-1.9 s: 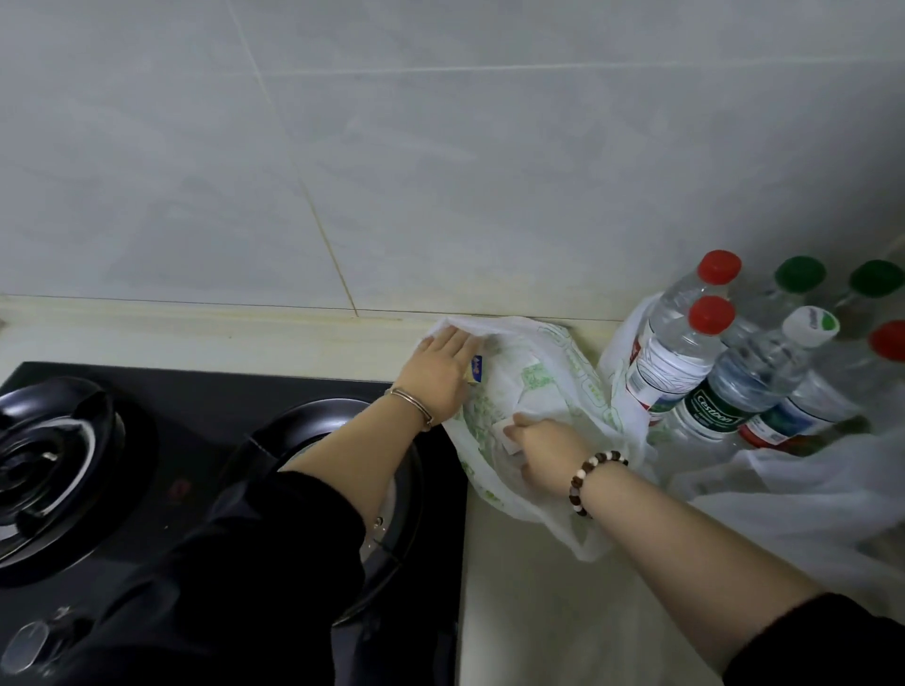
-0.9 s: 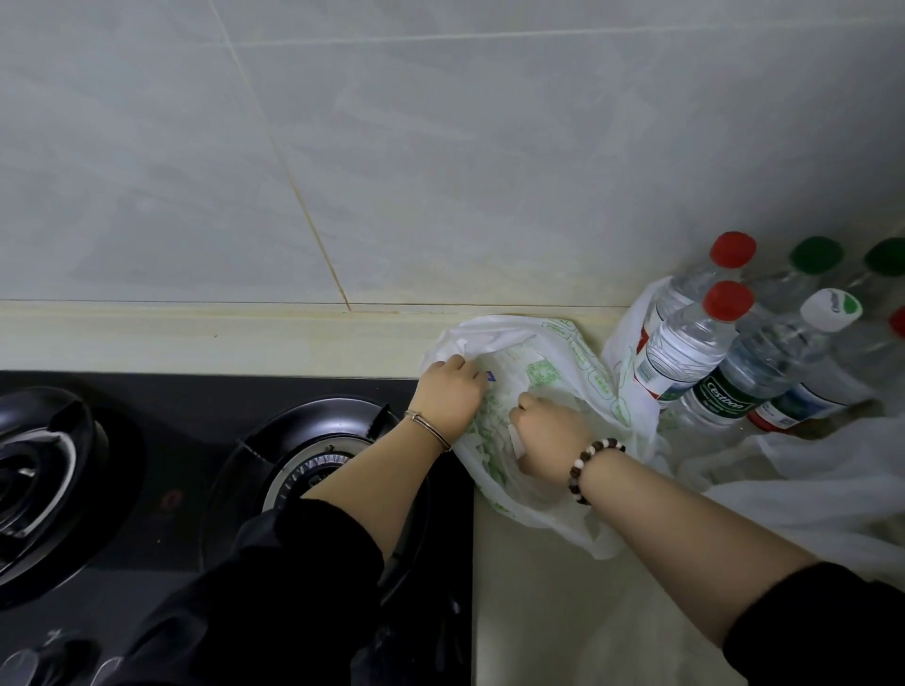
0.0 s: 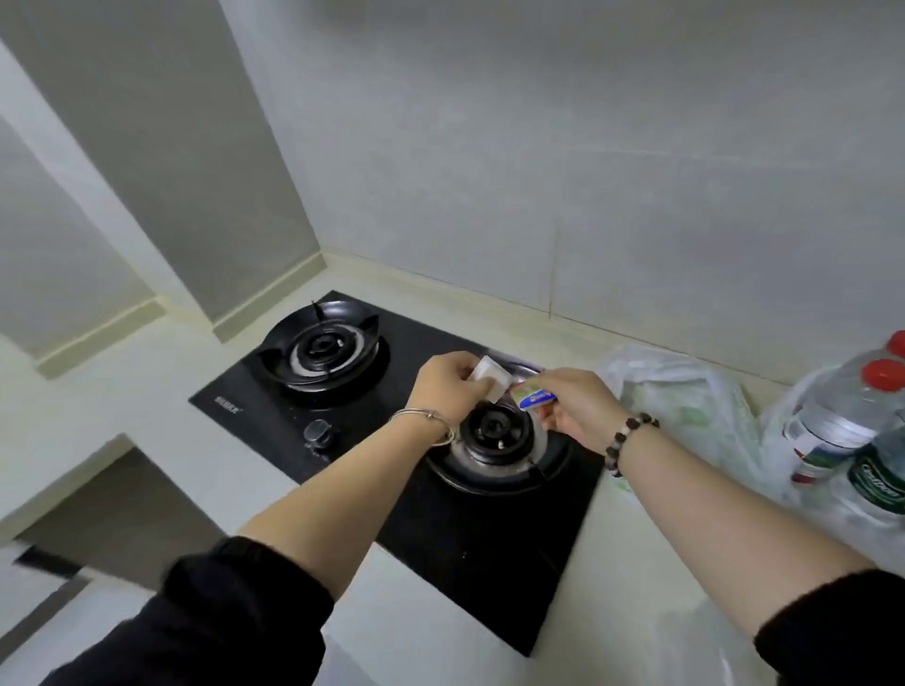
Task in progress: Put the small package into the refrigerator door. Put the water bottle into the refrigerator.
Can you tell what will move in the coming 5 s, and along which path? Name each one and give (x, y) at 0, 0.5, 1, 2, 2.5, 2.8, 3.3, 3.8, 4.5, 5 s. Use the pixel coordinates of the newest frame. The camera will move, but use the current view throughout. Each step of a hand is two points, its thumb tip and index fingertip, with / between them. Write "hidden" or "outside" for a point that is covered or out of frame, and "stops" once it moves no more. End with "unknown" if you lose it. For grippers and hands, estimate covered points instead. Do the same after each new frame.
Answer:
small butter package with foil lid: (491, 376) outside hidden hidden hidden hidden hidden hidden hidden hidden
small butter package with foil lid: (533, 395) (96, 551) hidden hidden hidden hidden hidden hidden hidden hidden
left hand: (487, 382)/(488, 381) outside unknown
right hand: (532, 385)/(529, 391) (65, 565)/(77, 553) unknown

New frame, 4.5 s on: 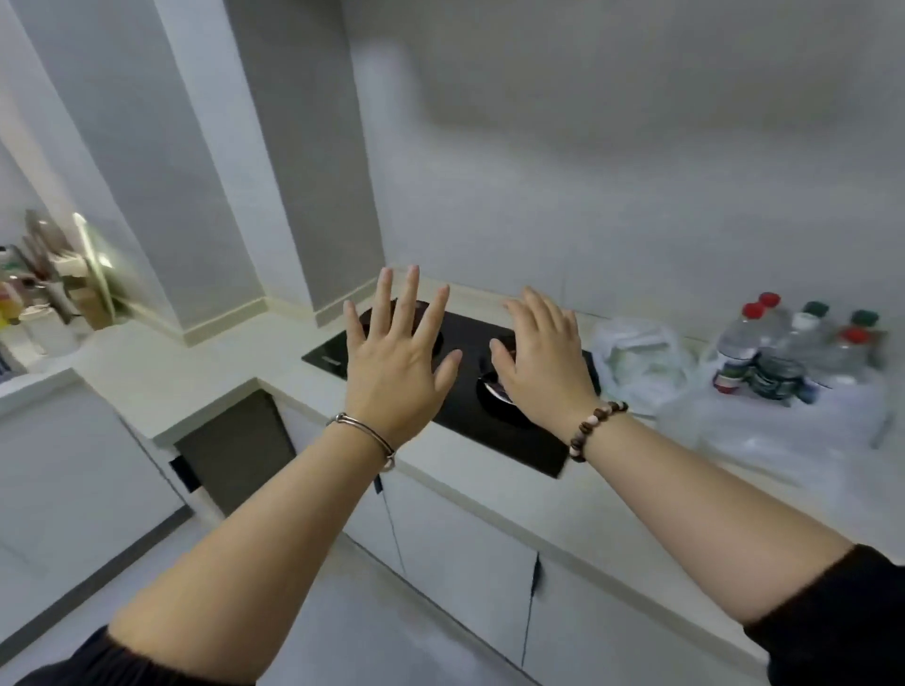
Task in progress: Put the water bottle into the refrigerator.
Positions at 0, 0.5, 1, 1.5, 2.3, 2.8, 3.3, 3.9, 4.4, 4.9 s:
red-capped water bottle: (737, 351) (737, 351) (737, 351) (737, 351) (731, 353) (717, 304) (563, 298) (175, 431) outside hidden
white-capped water bottle with green label: (781, 361) (781, 361) (781, 361) (781, 361) (769, 354) (759, 307) (604, 294) (249, 398) outside hidden
left hand: (459, 346)/(440, 284) (632, 345)/(617, 304) (660, 296)/(653, 262) (730, 326)/(731, 302) (741, 356)/(738, 332) (733, 305)/(718, 284) (582, 300)/(562, 274) (209, 428)/(155, 381) unknown
right hand: (494, 336)/(507, 297) (666, 353)/(679, 330) (689, 312)/(705, 285) (781, 325)/(790, 309) (749, 350)/(776, 337) (738, 304)/(768, 290) (587, 291)/(606, 270) (206, 402)/(224, 353) outside unknown

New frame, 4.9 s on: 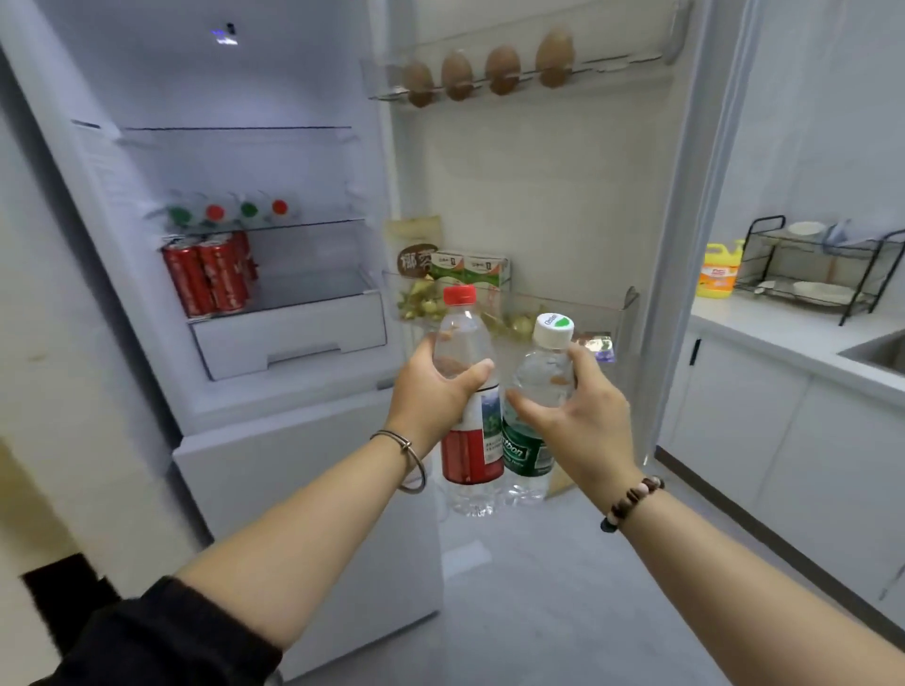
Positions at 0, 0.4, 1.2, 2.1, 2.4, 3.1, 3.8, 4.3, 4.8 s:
red-capped water bottle: (468, 402) (361, 347) (266, 215) (292, 180) (303, 187) (305, 197) (312, 206) (305, 198) (304, 198)
white-capped water bottle with green label: (537, 410) (419, 354) (323, 229) (344, 171) (345, 172) (347, 196) (348, 205) (342, 204) (340, 202)
left hand: (488, 361)/(464, 339) (372, 309)/(354, 295) (274, 196)/(246, 175) (298, 174)/(271, 155) (309, 191)/(291, 163) (305, 196)/(293, 171) (315, 218)/(311, 187) (311, 205)/(303, 191) (307, 203)/(302, 192)
right hand: (505, 392)/(539, 350) (381, 329)/(412, 289) (284, 204)/(314, 182) (297, 149)/(334, 136) (298, 154)/(335, 142) (326, 185)/(340, 179) (334, 201)/(334, 194) stops

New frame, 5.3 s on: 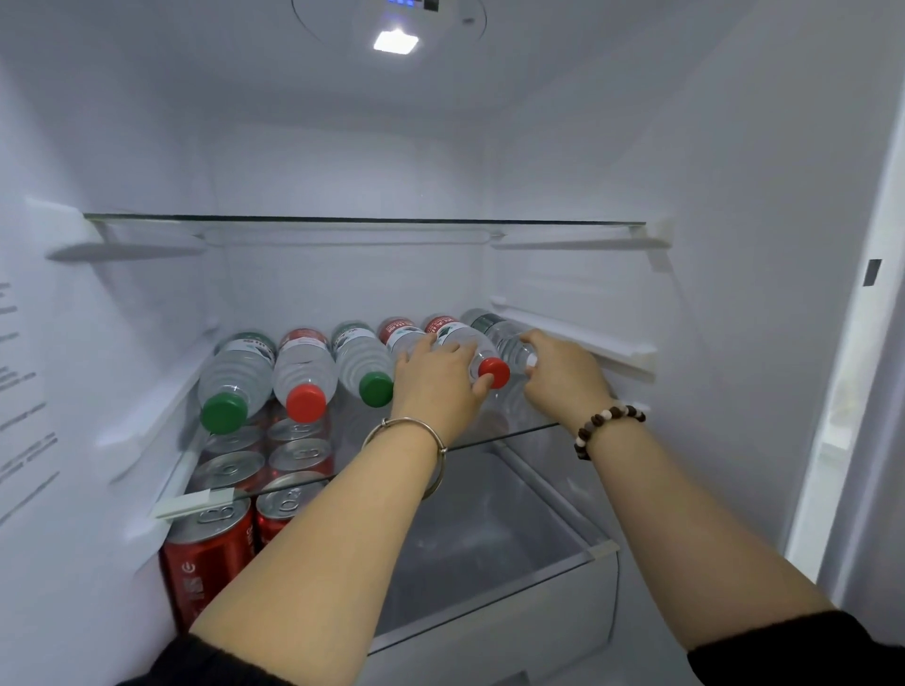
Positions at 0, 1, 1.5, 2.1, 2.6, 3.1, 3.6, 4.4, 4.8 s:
left hand: (491, 365)/(473, 333) (599, 379)/(592, 317) outside unknown
right hand: (536, 370)/(520, 337) (663, 388)/(703, 324) unknown

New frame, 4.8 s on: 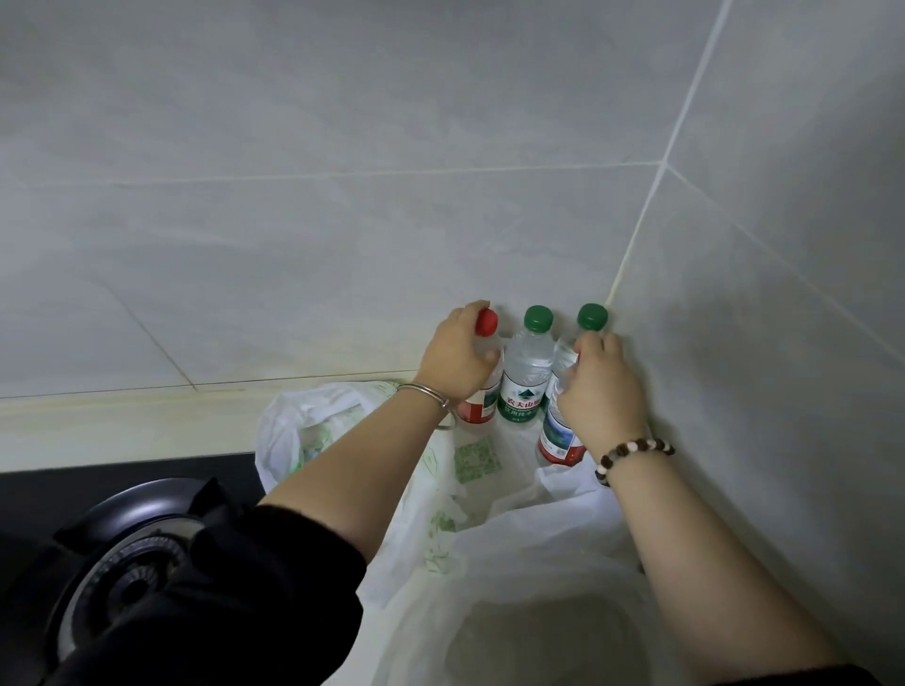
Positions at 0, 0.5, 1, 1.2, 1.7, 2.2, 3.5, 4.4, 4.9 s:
red-capped water bottle: (481, 368) (463, 403) (432, 419) (368, 430) hidden hidden hidden hidden hidden
red-capped water bottle: (568, 410) (566, 414) (557, 441) (484, 486) hidden hidden hidden hidden hidden
left hand: (493, 347)/(484, 305) (469, 376)/(443, 376) (440, 370)/(404, 363) (345, 367)/(298, 368) unknown
right hand: (581, 377)/(582, 352) (575, 364)/(591, 350) (547, 366)/(571, 361) (455, 376)/(507, 373) unknown

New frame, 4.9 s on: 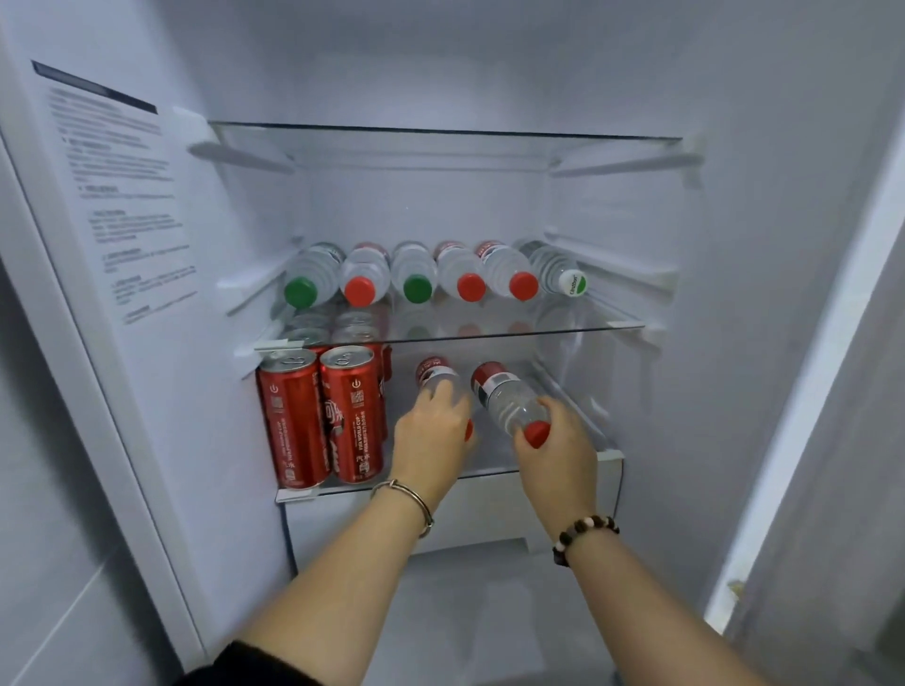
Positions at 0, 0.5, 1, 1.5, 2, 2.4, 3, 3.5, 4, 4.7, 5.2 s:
red-capped water bottle: (443, 388) (423, 378) (413, 379) (409, 378) (408, 376) (410, 376) (414, 397) (414, 397) hidden hidden hidden
red-capped water bottle: (509, 402) (473, 385) (456, 382) (451, 383) (449, 383) (455, 384) (452, 387) (452, 387) hidden hidden hidden
left hand: (459, 443)/(458, 416) (440, 417)/(431, 389) (430, 415)/(418, 381) (421, 421)/(420, 374) (415, 421)/(419, 378) (438, 423)/(439, 390) (544, 402)/(535, 341) outside unknown
right hand: (516, 421)/(534, 395) (470, 418)/(480, 400) (465, 405)/(473, 383) (455, 421)/(470, 377) (455, 424)/(465, 375) (453, 423)/(473, 382) (578, 400)/(610, 351) outside unknown

